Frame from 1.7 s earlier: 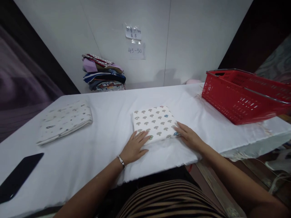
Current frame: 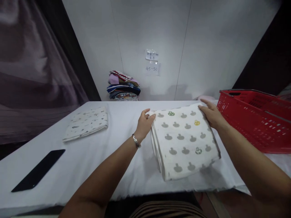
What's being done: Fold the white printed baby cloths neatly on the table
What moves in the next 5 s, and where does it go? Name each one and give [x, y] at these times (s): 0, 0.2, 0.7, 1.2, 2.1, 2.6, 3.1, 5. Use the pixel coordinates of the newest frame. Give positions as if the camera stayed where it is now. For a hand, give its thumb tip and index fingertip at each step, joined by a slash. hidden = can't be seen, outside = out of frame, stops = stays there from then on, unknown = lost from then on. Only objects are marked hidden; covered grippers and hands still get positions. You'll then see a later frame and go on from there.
white mushroom-print baby cloth: [184, 140] [174, 138] [174, 137] [169, 136] stops
left hand: [155, 114]/[150, 109] [155, 120]/[153, 122] [155, 125]/[151, 122] [149, 129]/[149, 130] [151, 132]/[151, 134] [153, 135]/[153, 137] unknown
right hand: [198, 106]/[199, 99] [185, 118]/[186, 116] [181, 126]/[185, 122] [168, 128]/[167, 129] [156, 134]/[155, 135] [156, 133]/[155, 134] [152, 136]/[152, 135] [153, 134]/[152, 131]

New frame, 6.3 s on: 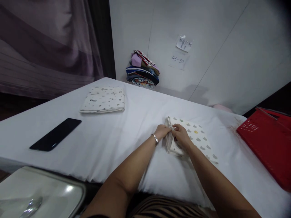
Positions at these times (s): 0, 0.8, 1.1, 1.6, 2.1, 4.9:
right hand: [173, 132]/[172, 127] [173, 133]/[171, 126] [172, 132]/[170, 125] [168, 131]/[169, 124] [170, 132]/[170, 123] [163, 117]/[165, 117]

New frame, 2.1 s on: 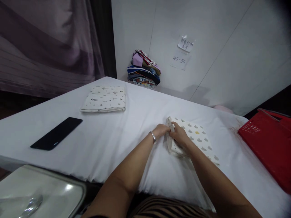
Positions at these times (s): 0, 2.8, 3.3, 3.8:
left hand: [168, 130]/[168, 132] [173, 131]/[168, 134] [172, 130]/[166, 122] [172, 131]/[167, 119]
right hand: [171, 133]/[171, 123] [165, 118]/[166, 117] [165, 115]/[164, 115] [165, 115]/[163, 114]

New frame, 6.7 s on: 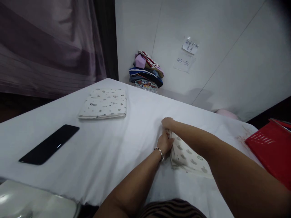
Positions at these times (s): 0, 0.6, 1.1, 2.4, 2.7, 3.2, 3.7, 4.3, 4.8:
left hand: [173, 139]/[169, 135] [172, 138]/[171, 136] [173, 139]/[172, 136] [171, 139]/[172, 141] [171, 139]/[172, 142] [172, 140]/[173, 141] [172, 140]/[174, 139] [172, 140]/[174, 139] [171, 139]/[170, 134]

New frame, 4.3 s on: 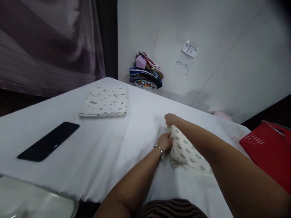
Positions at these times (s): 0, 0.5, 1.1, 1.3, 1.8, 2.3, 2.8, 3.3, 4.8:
white mushroom-print baby cloth: [189, 152] [189, 150] [193, 147] [191, 147] [194, 148] [194, 148] [194, 148] [194, 148] [199, 151]
left hand: [171, 139]/[173, 139] [171, 138]/[169, 134] [171, 137]/[169, 134] [172, 137]/[169, 134] [178, 136]/[176, 129] [178, 136]/[177, 131] [179, 141]/[178, 136] [183, 168]/[184, 153] [180, 164]/[189, 152]
right hand: [168, 125]/[166, 124] [176, 127]/[173, 123] [170, 151]/[172, 140] [165, 161]/[170, 146] [167, 162]/[168, 148] [175, 183]/[171, 168] [214, 158]/[213, 152] [215, 160]/[213, 154] [236, 167]/[229, 153]

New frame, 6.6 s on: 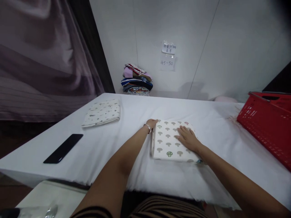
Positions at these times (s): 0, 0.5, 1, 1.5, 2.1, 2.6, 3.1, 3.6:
right hand: [177, 136]/[177, 129] [173, 141]/[172, 132] [178, 140]/[178, 132] [176, 134]/[177, 126] [173, 136]/[173, 129] [156, 161]/[154, 145] [149, 163]/[149, 146] [148, 176]/[144, 159]

